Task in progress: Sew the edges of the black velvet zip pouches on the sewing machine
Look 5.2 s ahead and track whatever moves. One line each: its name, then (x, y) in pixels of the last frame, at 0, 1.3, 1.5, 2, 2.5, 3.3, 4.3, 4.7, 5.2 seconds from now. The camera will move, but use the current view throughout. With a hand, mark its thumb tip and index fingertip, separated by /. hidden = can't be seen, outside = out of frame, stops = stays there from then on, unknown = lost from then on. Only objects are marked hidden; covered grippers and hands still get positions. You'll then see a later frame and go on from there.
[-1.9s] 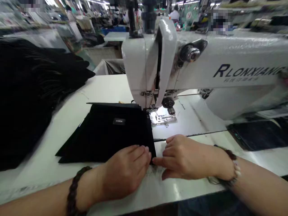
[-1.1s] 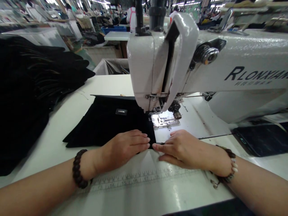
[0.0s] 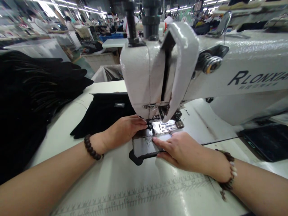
black velvet zip pouch: (110, 113) (135, 202) (136, 201) (130, 205) outside outside outside outside (125, 210)
left hand: (143, 127)/(148, 128) (147, 180)/(157, 160) (146, 181)/(156, 159) outside unknown
right hand: (157, 155)/(154, 140) (164, 151)/(159, 143) (164, 151)/(159, 143) outside outside outside outside unknown

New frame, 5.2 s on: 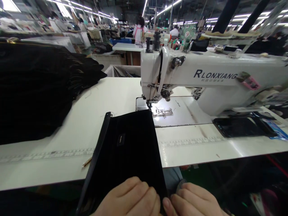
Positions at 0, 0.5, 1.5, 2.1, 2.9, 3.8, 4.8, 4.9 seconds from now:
black velvet zip pouch: (130, 144) (130, 137) (131, 106) (130, 95) hidden (118, 133) (122, 125) (123, 123)

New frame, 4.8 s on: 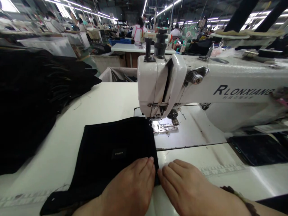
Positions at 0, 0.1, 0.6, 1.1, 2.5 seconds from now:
black velvet zip pouch: (115, 153) (117, 149) (119, 126) (117, 123) (116, 119)
left hand: (148, 180)/(156, 169) (147, 173)/(156, 162) (144, 145)/(152, 140) (144, 139)/(147, 139) (142, 131)/(150, 128)
right hand: (167, 185)/(162, 184) (166, 178)/(162, 178) (158, 145)/(158, 148) (162, 143)/(169, 147) (155, 137)/(156, 128)

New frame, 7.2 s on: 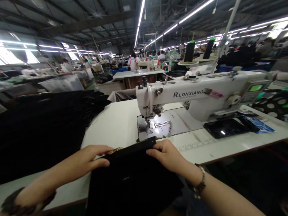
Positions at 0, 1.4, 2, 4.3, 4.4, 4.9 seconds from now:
black velvet zip pouch: (130, 180) (130, 176) (127, 176) (131, 151) (130, 149) (129, 152)
left hand: (111, 162)/(117, 156) (139, 140)/(138, 142) (136, 138)/(136, 142) (146, 132)/(145, 135) (146, 130)/(145, 134) (144, 131)/(143, 134)
right hand: (147, 152)/(154, 162) (150, 159)/(164, 170) (153, 165)/(153, 157) (168, 143)/(163, 145) (156, 141)/(152, 142) (152, 147)/(150, 146)

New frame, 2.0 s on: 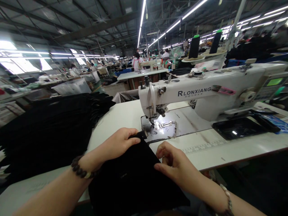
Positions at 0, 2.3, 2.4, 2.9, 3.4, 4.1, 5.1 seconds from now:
black velvet zip pouch: (130, 179) (135, 153) (134, 151) (133, 154) (138, 146) (137, 147) (129, 140)
left hand: (140, 140)/(140, 143) (150, 132)/(150, 136) (150, 131)/(149, 134) (148, 131)/(147, 134) unknown
right hand: (157, 168)/(158, 159) (173, 144)/(168, 147) (161, 143)/(157, 143) (157, 149)/(154, 147) (157, 136)/(157, 138) (156, 138)/(155, 139) (171, 138)/(166, 131)

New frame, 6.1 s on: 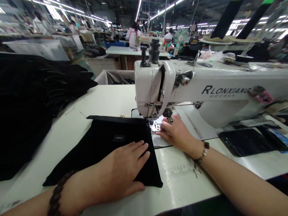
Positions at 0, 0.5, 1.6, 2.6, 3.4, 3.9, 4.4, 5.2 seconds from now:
black velvet zip pouch: (109, 149) (111, 150) (113, 151) (112, 151) (114, 130) (115, 117) (115, 111) (112, 110)
left hand: (145, 186)/(149, 155) (141, 174)/(148, 160) (145, 185)/(154, 176) (148, 190)/(153, 177) (148, 155)/(151, 151) (141, 138)/(147, 136) (140, 129)/(145, 129) (140, 122)/(143, 121)
right hand: (156, 134)/(162, 134) (161, 174)/(152, 162) (165, 202)/(162, 194) (167, 214)/(158, 187) (153, 176)/(152, 160) (150, 151)/(149, 137) stops

